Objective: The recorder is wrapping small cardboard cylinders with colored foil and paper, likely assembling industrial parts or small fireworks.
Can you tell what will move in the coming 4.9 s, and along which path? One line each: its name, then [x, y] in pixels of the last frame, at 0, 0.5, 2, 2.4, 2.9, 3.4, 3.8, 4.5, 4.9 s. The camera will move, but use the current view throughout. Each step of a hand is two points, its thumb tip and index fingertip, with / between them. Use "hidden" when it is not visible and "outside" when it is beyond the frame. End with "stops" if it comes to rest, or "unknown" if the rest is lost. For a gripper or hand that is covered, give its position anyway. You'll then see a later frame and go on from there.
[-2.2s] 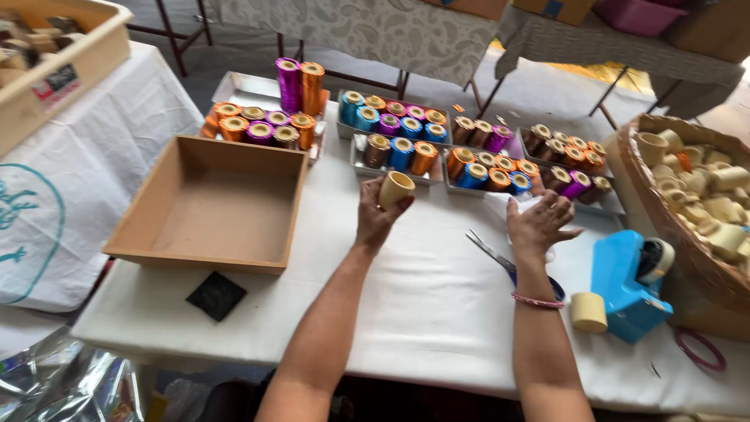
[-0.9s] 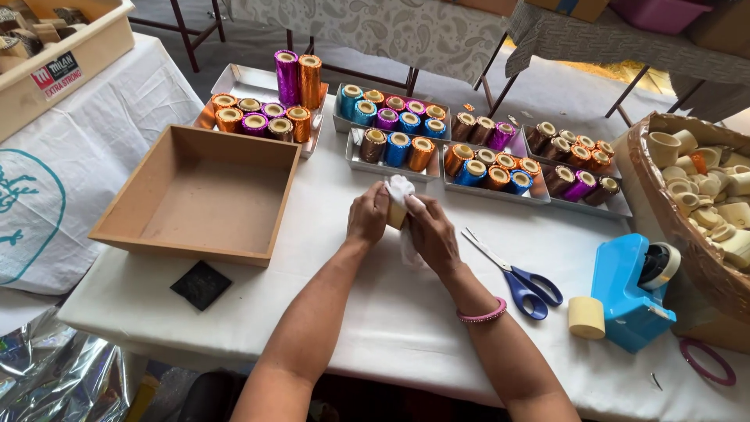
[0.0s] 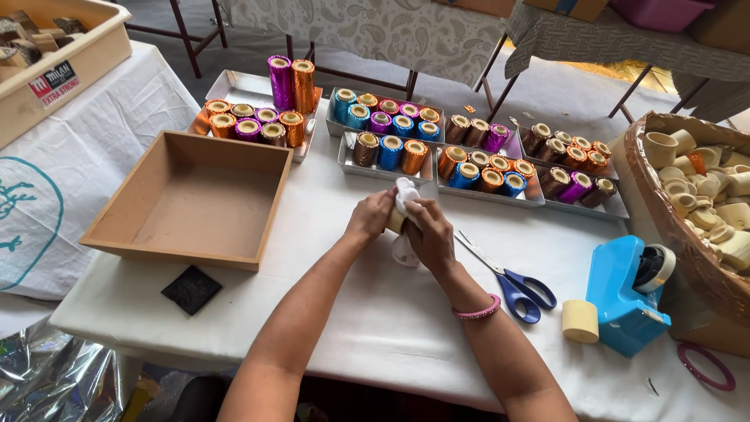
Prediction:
cream hollow cylinder: [396, 219] [391, 207] [397, 214] [398, 206] [393, 214] [395, 199] [395, 203] stops
white wiping cloth: [405, 206] [406, 218] [413, 219] [408, 188] [417, 219] [407, 202] [411, 199] [418, 182] [399, 194]
left hand: [391, 186]/[395, 199] [384, 184]/[386, 190] [401, 197]/[397, 209] [399, 197]/[393, 188] [402, 203]/[406, 193] [403, 206]/[396, 206] [413, 234]/[406, 197] [409, 217]/[399, 191] [386, 188]/[394, 188]
right hand: [407, 219]/[408, 204] [392, 226]/[399, 211] [409, 220]/[409, 202] [399, 224]/[404, 210] [408, 224]/[419, 210] [423, 206]/[418, 192] [414, 216]/[415, 203] [405, 218]/[403, 203] [395, 233]/[401, 202]

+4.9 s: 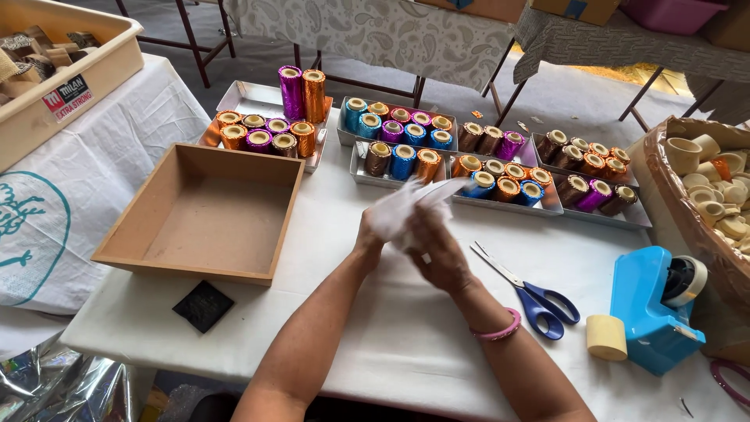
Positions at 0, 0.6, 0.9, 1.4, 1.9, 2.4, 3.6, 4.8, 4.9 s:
cream hollow cylinder: [403, 218] [405, 210] [418, 231] [413, 226] [414, 229] [413, 228] [389, 204] [383, 215] [379, 217]
white wiping cloth: [408, 209] [435, 211] [427, 210] [417, 238] [417, 213] [414, 208] [406, 224] [406, 203] [403, 207]
left hand: [394, 200]/[401, 200] [401, 201]/[395, 197] [410, 208]/[413, 229] [408, 209]/[413, 211] [406, 207]/[412, 218] [413, 208]/[401, 210] [386, 200]/[383, 194] [367, 193]/[381, 201] [366, 196]/[381, 197]
right hand: [405, 248]/[410, 217] [438, 226]/[438, 215] [430, 231]/[433, 211] [427, 234]/[425, 216] [428, 231]/[422, 216] [424, 223]/[421, 211] [421, 220]/[424, 209] [396, 234]/[403, 225] [391, 239]/[391, 225]

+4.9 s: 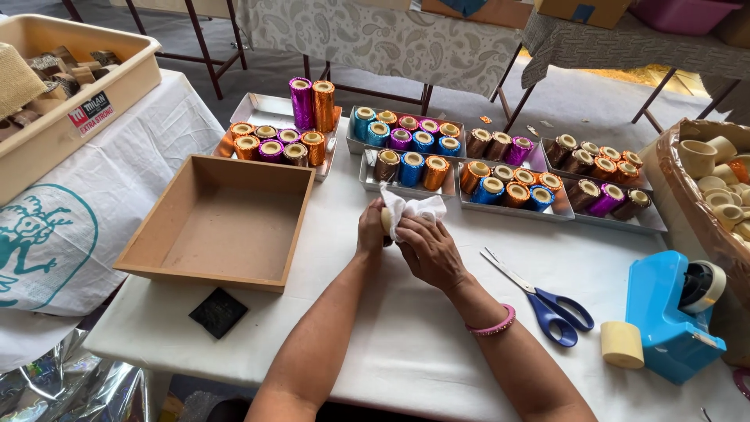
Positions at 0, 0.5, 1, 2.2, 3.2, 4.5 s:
cream hollow cylinder: [388, 220] [395, 218] [402, 215] hidden [410, 233] [407, 205]
white wiping cloth: [411, 210] [412, 207] [425, 223] [415, 211] [421, 217] [431, 226]
left hand: [375, 199]/[390, 200] [385, 197]/[393, 212] [387, 198]/[389, 201] [393, 207]/[404, 217] [407, 211]/[405, 218] [404, 208]/[402, 193]
right hand: [399, 241]/[400, 228] [404, 247]/[402, 224] [444, 208]/[449, 203] [405, 243]/[395, 235] [419, 231]/[420, 216] [442, 210]/[437, 201]

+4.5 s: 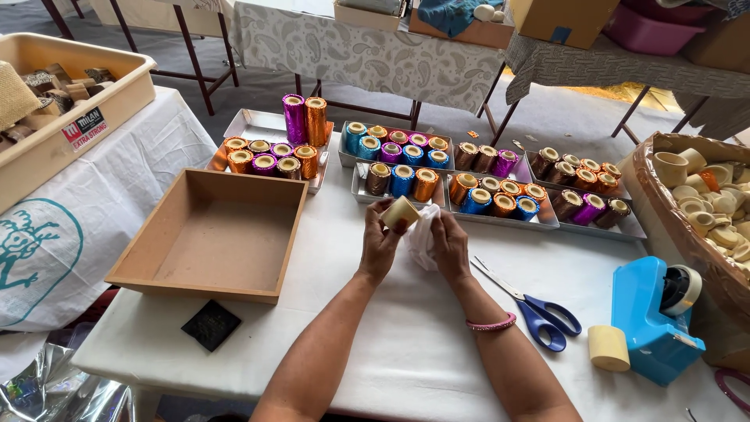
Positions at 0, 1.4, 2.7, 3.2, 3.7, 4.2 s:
cream hollow cylinder: [400, 215] [389, 217] [409, 237] [385, 226] [401, 236] [371, 222]
white wiping cloth: [423, 234] [414, 211] [416, 222] [409, 230] [416, 233] [398, 241]
left hand: [396, 217]/[394, 203] [409, 221]/[369, 191] [402, 217]/[406, 224] [366, 207]/[378, 217] [395, 218]/[395, 225] [348, 208]/[365, 209]
right hand: [434, 219]/[428, 211] [412, 232]/[422, 211] [418, 224]/[417, 217] [408, 240]/[411, 223] [406, 234]/[408, 222] [399, 262]/[392, 250]

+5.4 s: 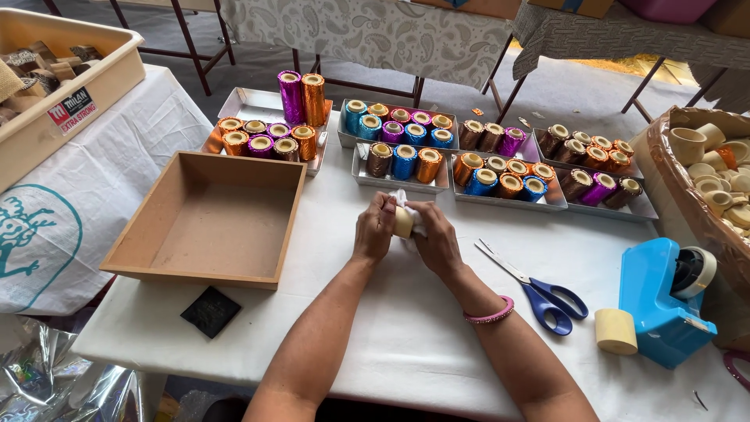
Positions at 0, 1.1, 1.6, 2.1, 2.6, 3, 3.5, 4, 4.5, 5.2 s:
cream hollow cylinder: [402, 222] [395, 220] [400, 226] [405, 224] [414, 211] [393, 217] [401, 217] [409, 217] [419, 216] [401, 211]
white wiping cloth: [409, 213] [412, 224] [408, 225] [413, 240] [421, 230] [412, 214] [403, 226] [411, 215] [422, 234] [438, 204]
left hand: [392, 197]/[397, 210] [383, 193]/[384, 211] [388, 200]/[394, 214] [398, 204]/[394, 206] [421, 218]/[405, 198] [379, 192]/[385, 208] [388, 199]/[392, 208] [377, 200]/[387, 206] [418, 211]/[405, 207] [422, 220]/[393, 200]
right hand: [412, 228]/[408, 204] [400, 240]/[398, 220] [412, 229]/[403, 205] [412, 225]/[404, 210] [436, 200]/[416, 201] [406, 232]/[402, 212] [408, 221]/[402, 204] [394, 248]/[389, 239] [436, 200]/[428, 207] [406, 225]/[427, 203]

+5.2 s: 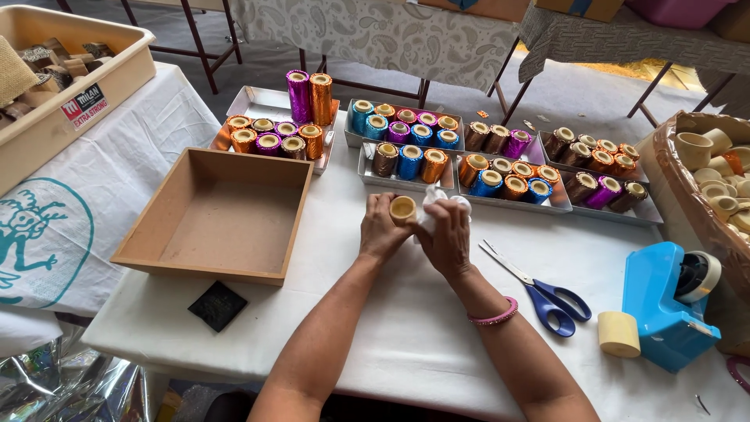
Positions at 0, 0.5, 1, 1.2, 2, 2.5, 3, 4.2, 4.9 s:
white wiping cloth: [441, 205] [427, 227] [431, 213] [417, 205] [422, 217] [417, 229] [421, 219] [403, 223] [426, 216]
left hand: [424, 221]/[395, 200] [427, 233]/[409, 205] [415, 231]/[394, 175] [407, 220]/[384, 174] [405, 197]/[411, 209] [403, 199]/[407, 202] [401, 200]/[391, 187] [372, 186]/[384, 200] [366, 187]/[379, 200]
right hand: [408, 226]/[429, 204] [425, 211]/[422, 200] [422, 215]/[424, 201] [401, 229]/[403, 219] [418, 217]/[427, 202] [419, 220]/[421, 200] [415, 220]/[416, 207] [406, 228]/[414, 211] [425, 215]/[433, 203]

